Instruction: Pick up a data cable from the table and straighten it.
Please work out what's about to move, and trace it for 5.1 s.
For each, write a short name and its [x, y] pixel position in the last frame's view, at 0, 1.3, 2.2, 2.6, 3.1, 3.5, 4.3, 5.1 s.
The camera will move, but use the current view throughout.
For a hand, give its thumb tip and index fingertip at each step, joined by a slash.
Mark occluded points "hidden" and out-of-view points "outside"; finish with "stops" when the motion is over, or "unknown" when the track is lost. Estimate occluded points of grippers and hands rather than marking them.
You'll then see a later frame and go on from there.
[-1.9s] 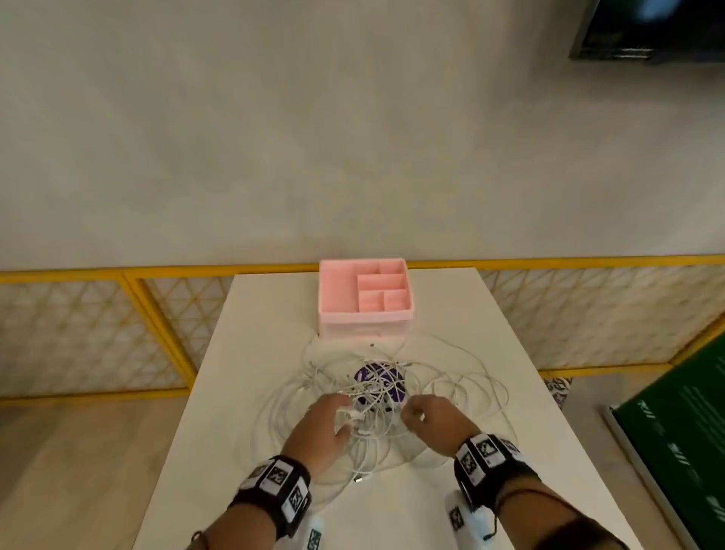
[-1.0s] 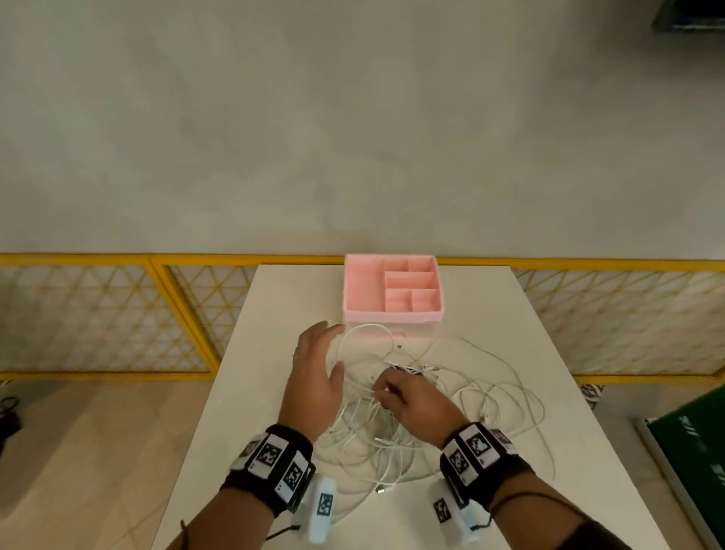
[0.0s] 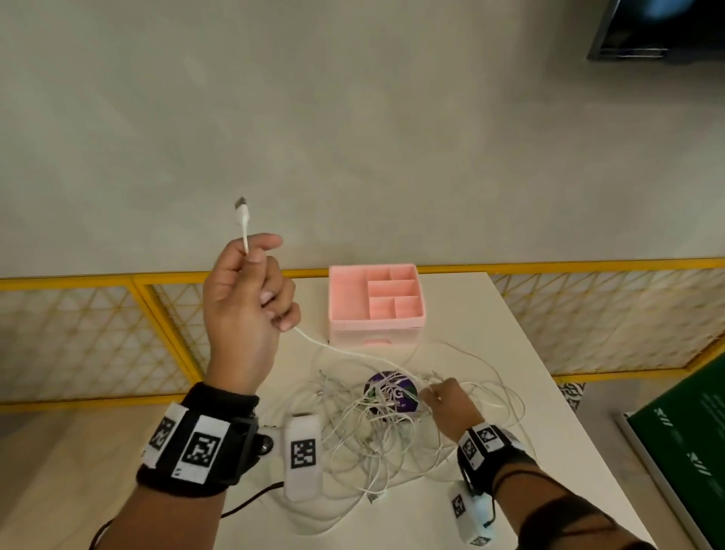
white USB data cable: [340, 350] [357, 310] [381, 329] [345, 398] [443, 451] [356, 413] [370, 428] [445, 428]
left hand: [260, 251]/[281, 248] [344, 284]/[363, 293] [310, 327]/[329, 338] [319, 359]/[338, 362] [312, 365]/[335, 380] [350, 380]/[361, 374] [274, 375]/[289, 383] [286, 385]/[298, 394]
right hand: [422, 391]/[426, 406] [372, 328]/[362, 315] [431, 296]/[425, 285] [479, 288]/[475, 266] [616, 430]/[619, 433] [412, 379]/[408, 383] [416, 436]/[413, 450] [609, 422]/[597, 423]

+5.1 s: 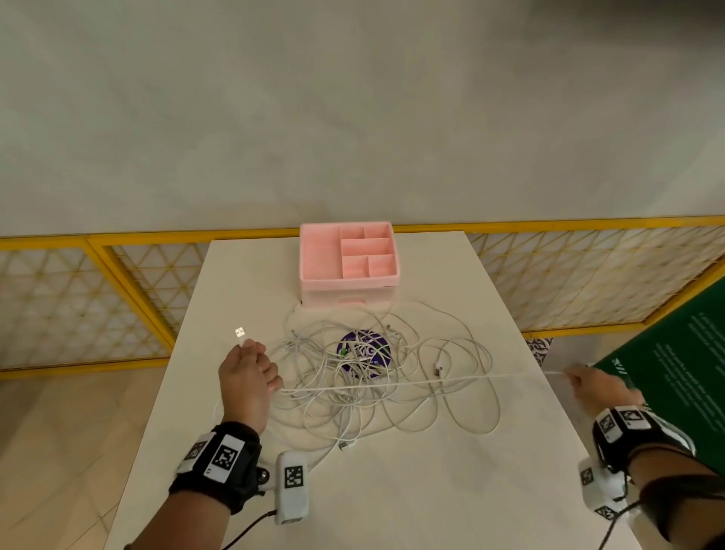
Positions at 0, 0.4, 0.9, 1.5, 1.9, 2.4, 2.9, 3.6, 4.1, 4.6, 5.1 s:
white USB data cable: [413, 382] [416, 398] [326, 413] [301, 441] [307, 425] [299, 410] [305, 437] [297, 349] [302, 376] [291, 335] [300, 362]
white USB data cable: hidden hidden hidden [346, 395] [320, 371] [315, 380] [351, 317] [330, 374] [323, 312] [328, 331] [358, 246]
left hand: [252, 345]/[263, 353] [283, 353]/[292, 358] [316, 374]/[323, 382] [289, 406]/[296, 406] [297, 384]/[311, 387] [283, 362]/[294, 361] [303, 361]/[315, 369] [331, 353]/[324, 347] [334, 380]/[331, 376] [317, 333]/[318, 324] [323, 365]/[322, 364]
right hand: [569, 372]/[558, 373] [580, 434]/[561, 416] [328, 434]/[328, 432] [372, 400]/[365, 393] [328, 375]/[330, 379] [342, 384]/[344, 383] [378, 287]/[389, 274] [338, 369]/[326, 370] [345, 288]/[347, 275] [339, 334]/[348, 347] [387, 214]/[383, 222]

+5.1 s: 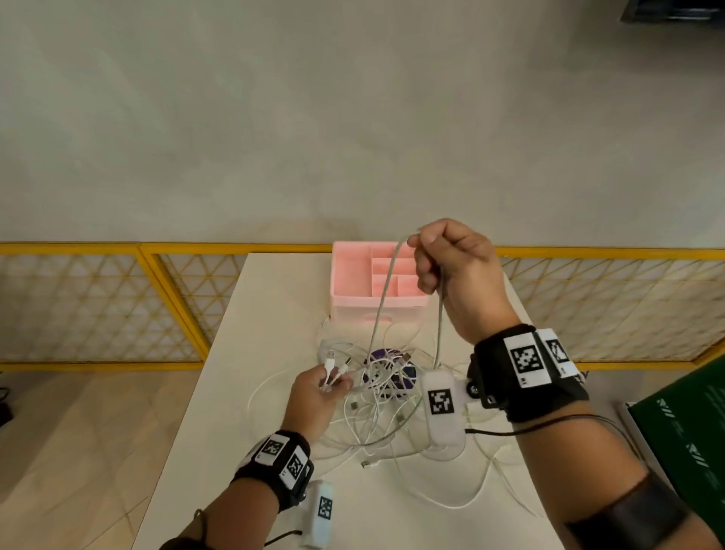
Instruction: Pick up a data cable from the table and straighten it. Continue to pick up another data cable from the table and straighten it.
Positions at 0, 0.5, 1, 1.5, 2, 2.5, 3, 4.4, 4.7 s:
white USB data cable: [327, 376] [340, 348] [309, 339] [328, 351] [328, 442] [360, 355] [321, 365] [436, 419] [407, 465]
white USB data cable: [391, 266] [373, 265] [451, 330] [367, 339] [474, 355] [363, 359] [327, 340] [436, 422] [413, 463]
left hand: [349, 381]/[349, 380] [365, 355]/[367, 353] [333, 337]/[337, 342] [358, 354]/[343, 370] [301, 341]/[310, 363] [328, 292]/[339, 313] [190, 244]/[204, 262] [308, 363]/[315, 366] [329, 364]/[344, 367]
right hand: [422, 239]/[419, 246] [404, 238]/[398, 246] [469, 286]/[456, 288] [373, 334]/[375, 337] [586, 324]/[579, 316] [347, 370]/[342, 372] [429, 399]/[426, 413] [613, 453]/[626, 483] [557, 423]/[551, 406]

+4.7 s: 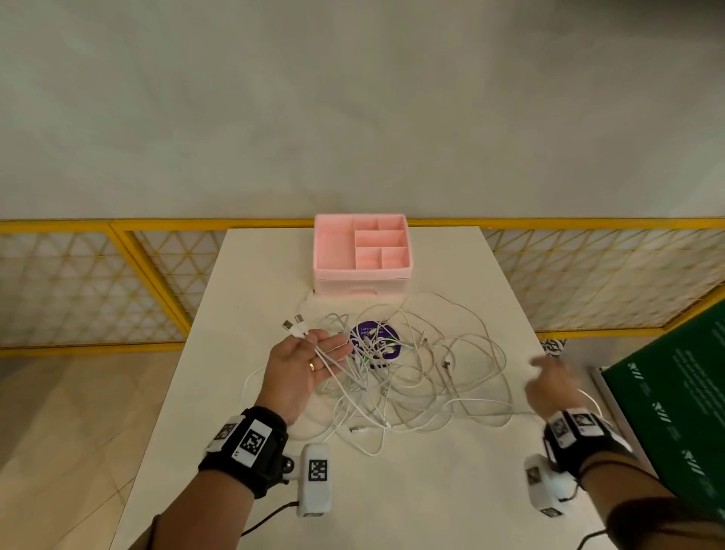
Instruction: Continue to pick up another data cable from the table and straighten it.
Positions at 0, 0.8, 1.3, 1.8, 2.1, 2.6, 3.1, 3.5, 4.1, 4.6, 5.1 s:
white USB data cable: [391, 429] [347, 384] [424, 387] [449, 399] [441, 414] [398, 472] [389, 457] [363, 432] [378, 432] [349, 446] [360, 436]
white USB data cable: [397, 426] [347, 385] [424, 387] [449, 399] [441, 414] [403, 472] [395, 458] hidden hidden hidden hidden
white USB data cable: hidden hidden hidden hidden hidden hidden [397, 314] [338, 324] [355, 366] [383, 326] [349, 373]
left hand: [312, 335]/[327, 338] [322, 359]/[318, 358] [319, 336]/[318, 336] [308, 350]/[310, 347] [277, 338]/[273, 341] [331, 369]/[330, 364] [327, 356]/[328, 348] [329, 329]/[337, 337] [272, 317]/[279, 327] [325, 319]/[318, 340] [350, 319]/[357, 319]
right hand: [535, 385]/[529, 370] [357, 386]/[350, 390] [514, 395]/[510, 402] [587, 415]/[586, 412] [581, 437]/[605, 437] [430, 390]/[425, 388] [410, 323]/[409, 334] [335, 346]/[338, 361] [413, 360]/[410, 371] [432, 279]/[418, 281] [366, 347]/[354, 360]

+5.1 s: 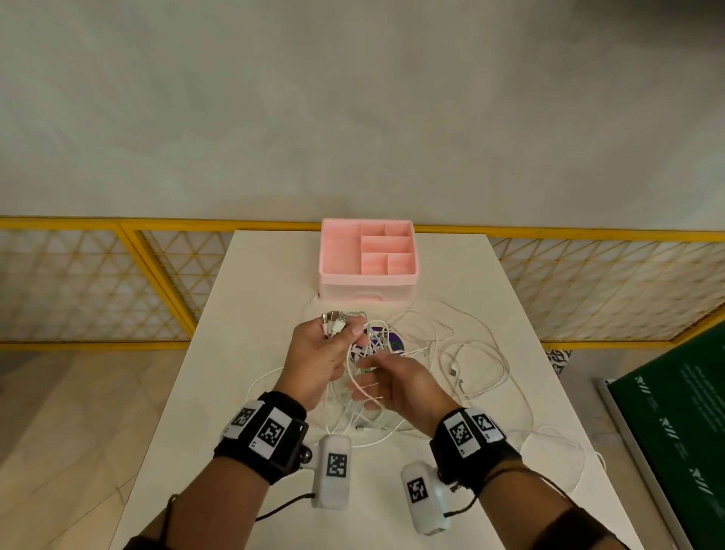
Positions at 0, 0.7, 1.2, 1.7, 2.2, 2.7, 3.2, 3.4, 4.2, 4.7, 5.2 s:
white USB data cable: [362, 445] [363, 464] [377, 449] [370, 454] [380, 452] [315, 365] [308, 371] [310, 369] [387, 380] [458, 389] [458, 411]
white USB data cable: [353, 380] [387, 293] [357, 314] [467, 374] [432, 406] [315, 365] [308, 371] [310, 369] [387, 380] [458, 389] [458, 411]
left hand: [355, 326]/[363, 326] [353, 361]/[357, 366] [336, 292]/[356, 299] [315, 313]/[325, 332] [319, 309]/[326, 330] [261, 300]/[293, 325] [290, 326]/[289, 334] [290, 318]/[298, 324] [273, 309]/[282, 311] [300, 340]/[300, 345] [293, 350]/[290, 356]
right hand: [371, 355]/[358, 367] [417, 254]/[403, 269] [387, 324]/[376, 340] [552, 296]/[546, 284] [483, 333]/[489, 328] [337, 370]/[336, 395] [316, 364]/[326, 385] [321, 369]/[322, 390] [474, 406]/[486, 423] [622, 397]/[621, 407] [628, 443]/[626, 440]

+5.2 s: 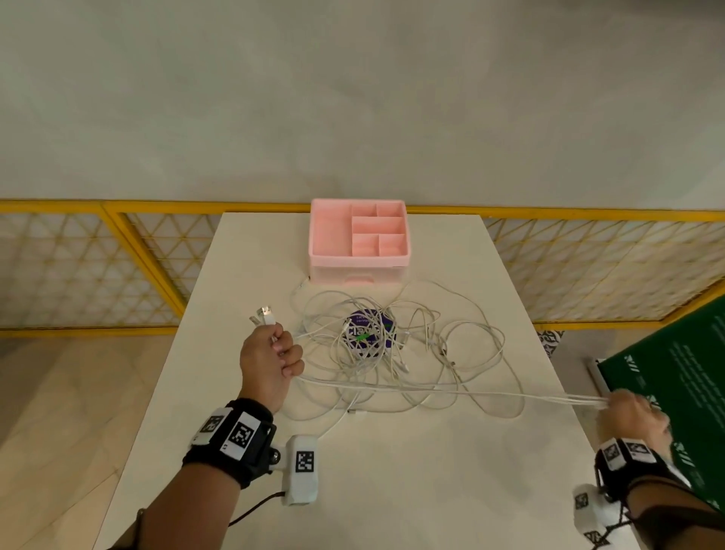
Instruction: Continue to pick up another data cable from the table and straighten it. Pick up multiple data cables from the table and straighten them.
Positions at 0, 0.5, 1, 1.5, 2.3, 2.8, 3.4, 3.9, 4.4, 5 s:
white USB data cable: [447, 391] [416, 416] [371, 416] [368, 391] [341, 368] [343, 369] [360, 405] [345, 380] [370, 438] [344, 385]
white USB data cable: [447, 391] [416, 427] hidden hidden hidden hidden hidden hidden hidden hidden
white USB data cable: hidden hidden [390, 346] [356, 226] [331, 267] [326, 331] [355, 242] [337, 343] [364, 271] [342, 292]
left hand: [280, 332]/[276, 338] [294, 334]/[290, 338] [301, 334]/[295, 336] [312, 295]/[301, 313] [303, 295]/[317, 305] [298, 294]/[312, 314] [309, 307]/[293, 331] [339, 302]/[344, 314] [338, 359]/[340, 372] [330, 294]/[331, 288]
right hand: [614, 420]/[613, 416] [537, 410]/[530, 387] [393, 350]/[393, 357] [376, 199]/[373, 218] [345, 275]/[346, 275] [337, 324]/[335, 326] [383, 239]/[367, 230] [355, 331]/[337, 328] [383, 211]/[367, 226] [354, 292]/[346, 302]

